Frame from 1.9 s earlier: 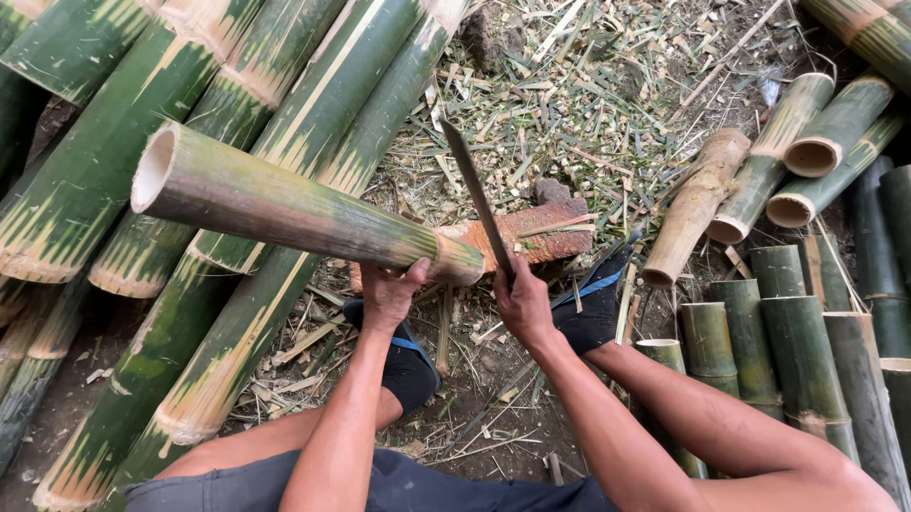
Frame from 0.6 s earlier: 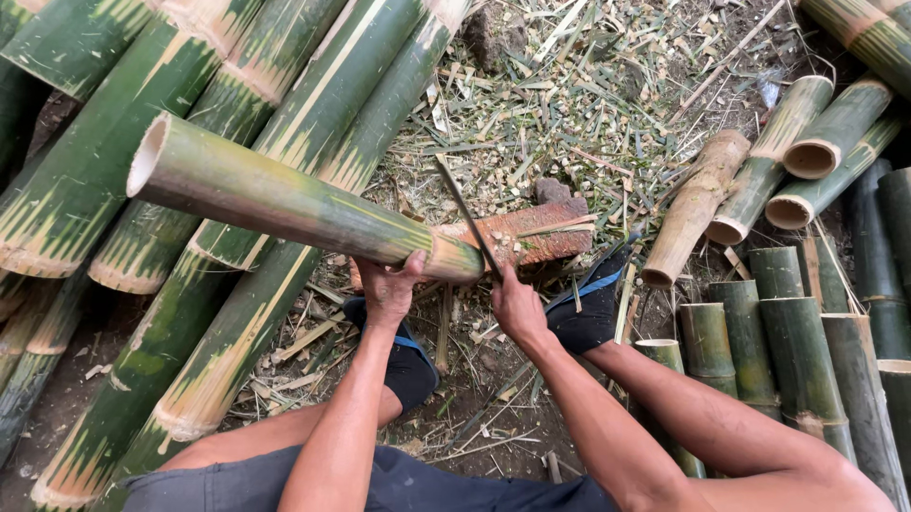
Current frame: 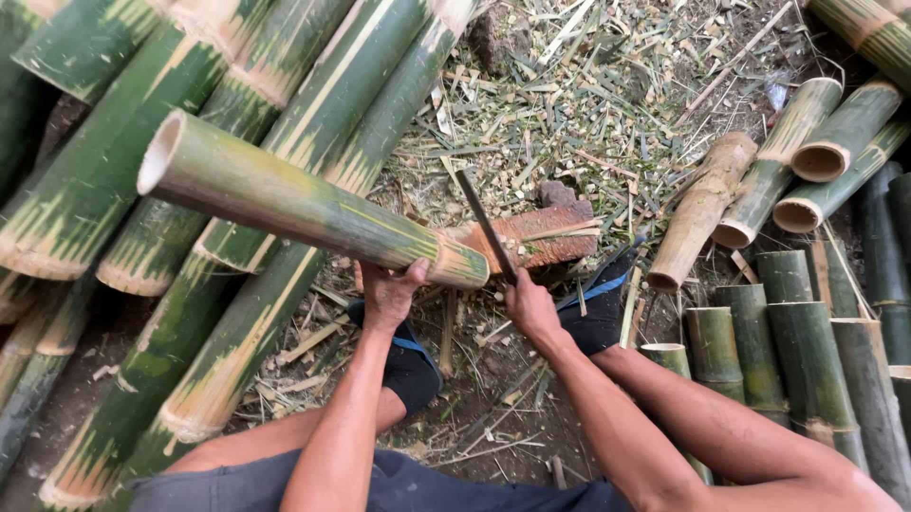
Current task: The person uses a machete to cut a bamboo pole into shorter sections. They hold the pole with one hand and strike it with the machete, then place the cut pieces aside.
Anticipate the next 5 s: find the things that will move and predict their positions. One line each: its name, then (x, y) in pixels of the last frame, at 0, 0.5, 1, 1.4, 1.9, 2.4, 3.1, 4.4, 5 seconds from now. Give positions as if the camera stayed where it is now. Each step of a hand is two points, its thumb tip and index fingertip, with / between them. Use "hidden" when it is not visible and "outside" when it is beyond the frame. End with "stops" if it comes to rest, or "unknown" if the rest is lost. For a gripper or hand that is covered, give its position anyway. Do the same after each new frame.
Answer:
dark-bladed machete: (487, 229) (480, 239) (510, 195) (488, 192) (490, 188) (483, 199) (484, 217) (481, 197) (480, 235)
left hand: (423, 267)/(392, 228) (422, 257)/(368, 226) (424, 253)/(377, 228) (423, 257)/(376, 227) (421, 259)/(378, 225) (422, 264)/(387, 225) (420, 263)/(389, 224) (423, 263)/(398, 232) (424, 270)/(409, 234)

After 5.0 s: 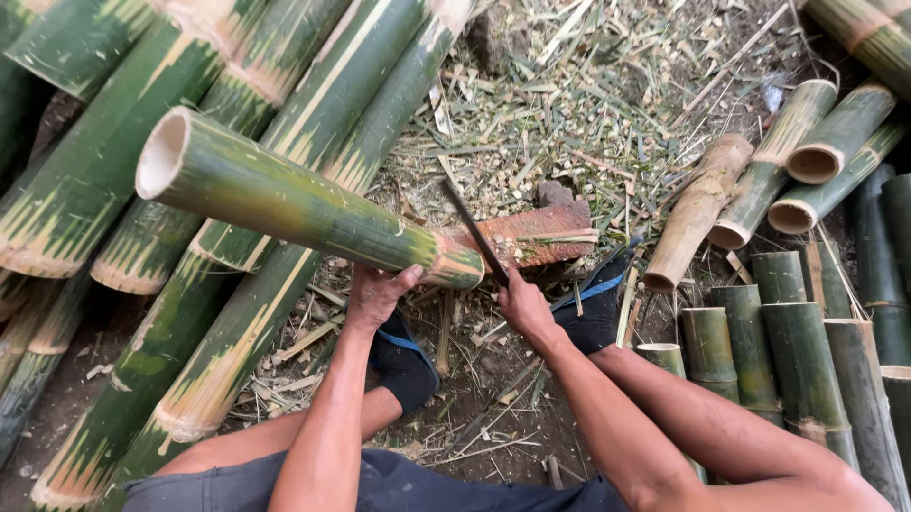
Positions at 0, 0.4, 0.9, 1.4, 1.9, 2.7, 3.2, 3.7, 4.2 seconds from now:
dark-bladed machete: (477, 235) (484, 231) (481, 222) (483, 224) (471, 225) (487, 242) (471, 214) (480, 215) (470, 214)
left hand: (421, 270)/(406, 234) (412, 258)/(363, 221) (414, 256)/(380, 232) (417, 259)/(383, 238) (418, 270)/(400, 242) (406, 258)/(358, 229) (421, 261)/(385, 230) (423, 258)/(389, 236) (418, 266)/(404, 242)
right hand: (502, 285)/(508, 271) (503, 295)/(512, 293) (498, 277)/(506, 268) (501, 278)/(506, 265) (493, 279)/(500, 275) (502, 298)/(514, 292) (500, 278)/(509, 274) (501, 277)/(509, 269) (503, 278)/(509, 278)

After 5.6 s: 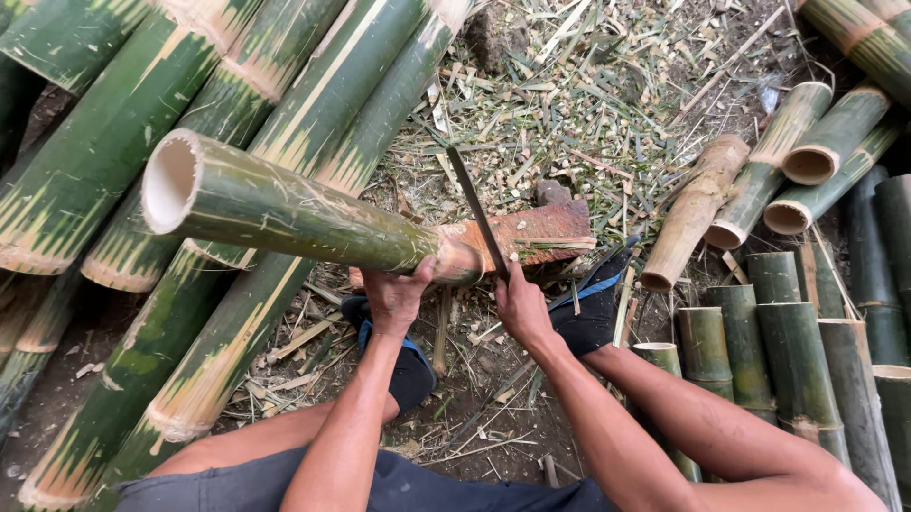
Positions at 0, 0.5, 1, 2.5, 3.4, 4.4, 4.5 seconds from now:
short green bamboo tube: (307, 220) (299, 224) (299, 219) (297, 243) (416, 293) (352, 216) (342, 211)
dark-bladed machete: (480, 213) (474, 204) (482, 217) (470, 206) (526, 246) (508, 246) (512, 233)
left hand: (433, 262)/(388, 233) (420, 268)/(400, 243) (418, 267)/(400, 245) (424, 275)/(394, 245) (411, 279)/(444, 271) (428, 243)/(329, 211) (427, 241)/(331, 213)
right hand: (501, 282)/(510, 273) (501, 279)/(509, 274) (503, 281)/(512, 271) (496, 279)/(506, 278) (523, 309)/(537, 289) (518, 314)/(527, 296) (517, 305)/(528, 290)

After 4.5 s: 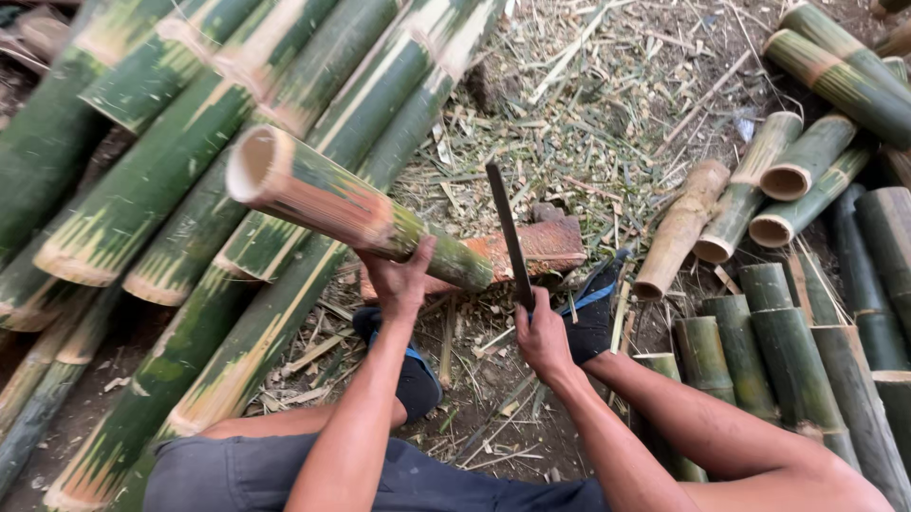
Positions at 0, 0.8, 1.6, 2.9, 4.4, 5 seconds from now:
short green bamboo tube: (359, 216) (329, 211) (328, 214) (316, 230) stops
dark-bladed machete: (511, 238) (487, 206) (478, 237) (485, 242) (469, 235) (483, 254)
left hand: (433, 241)/(349, 219) (424, 242)/(354, 221) (423, 250)/(383, 230) (413, 256)/(382, 237) (418, 267)/(401, 247) (404, 258)/(384, 238)
right hand: (518, 304)/(528, 289) (511, 288)/(518, 287) (505, 296)/(513, 288) (504, 302)/(512, 299) (494, 287)/(502, 277) (499, 307)/(511, 302)

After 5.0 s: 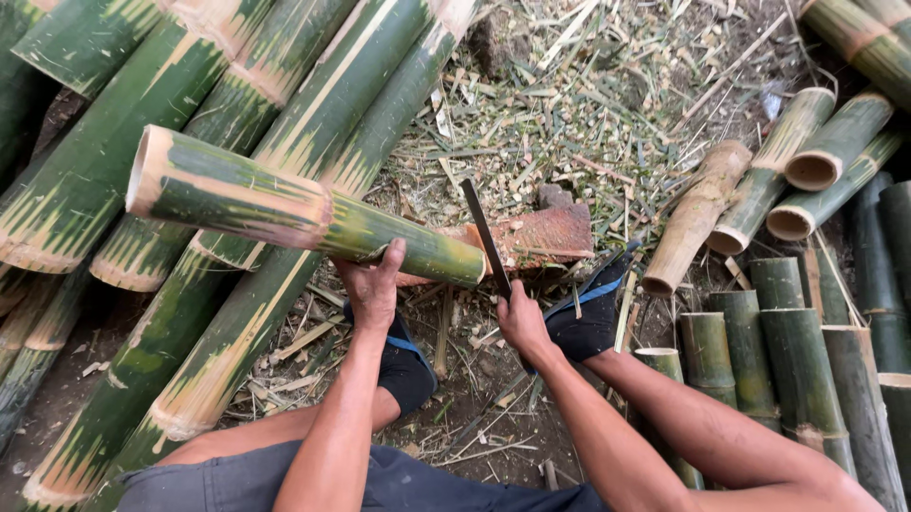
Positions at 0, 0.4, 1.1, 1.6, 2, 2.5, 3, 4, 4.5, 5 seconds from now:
dark-bladed machete: (487, 240) (488, 196) (484, 212) (486, 215) (483, 234) (497, 175) (478, 190) (490, 182) (490, 199) (490, 210)
left hand: (402, 252)/(381, 228) (409, 246)/(359, 220) (408, 257)/(393, 223) (409, 259)/(396, 231) (405, 258)/(357, 224) (412, 251)/(378, 230) (418, 255)/(386, 233) (415, 261)/(396, 235) (420, 263)/(397, 235) (416, 252)/(359, 222)
right hand: (501, 297)/(514, 292) (504, 271)/(511, 269) (503, 277)/(513, 274) (506, 275)/(515, 266) (501, 293)/(510, 290) (508, 269)/(520, 268) (498, 270)/(504, 270) (507, 273)/(516, 270) (506, 277)/(512, 277) (511, 284)/(515, 286)

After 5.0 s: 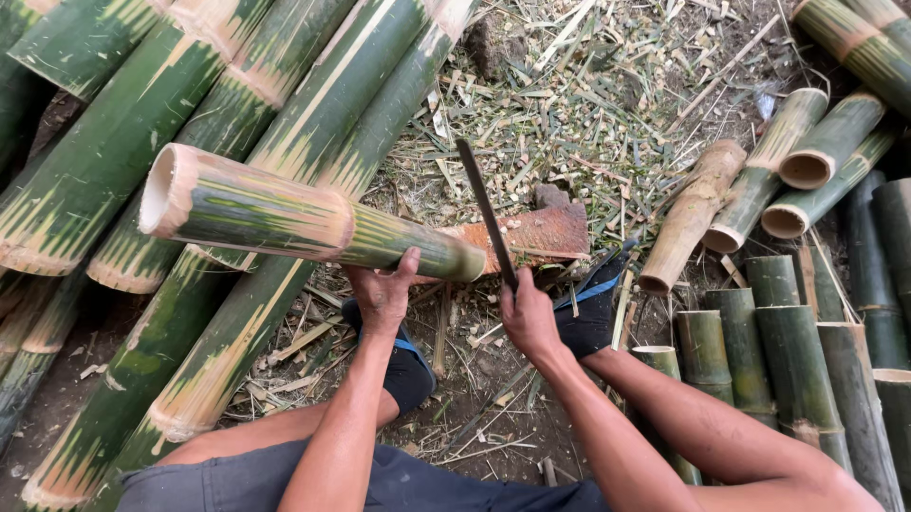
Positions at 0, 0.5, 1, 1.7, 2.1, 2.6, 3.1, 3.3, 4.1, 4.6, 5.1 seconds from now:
dark-bladed machete: (487, 215) (490, 213) (481, 216) (486, 186) (488, 239) (511, 200) (484, 203) (498, 223) (474, 215) (492, 242) (485, 229)
left hand: (414, 257)/(357, 227) (410, 255)/(365, 232) (406, 262)/(372, 233) (409, 259)/(377, 231) (408, 269)/(373, 237) (415, 259)/(377, 236) (418, 259)/(375, 238) (414, 260)/(373, 232) (415, 265)/(388, 239) (404, 257)/(363, 238) (407, 260)/(352, 235)

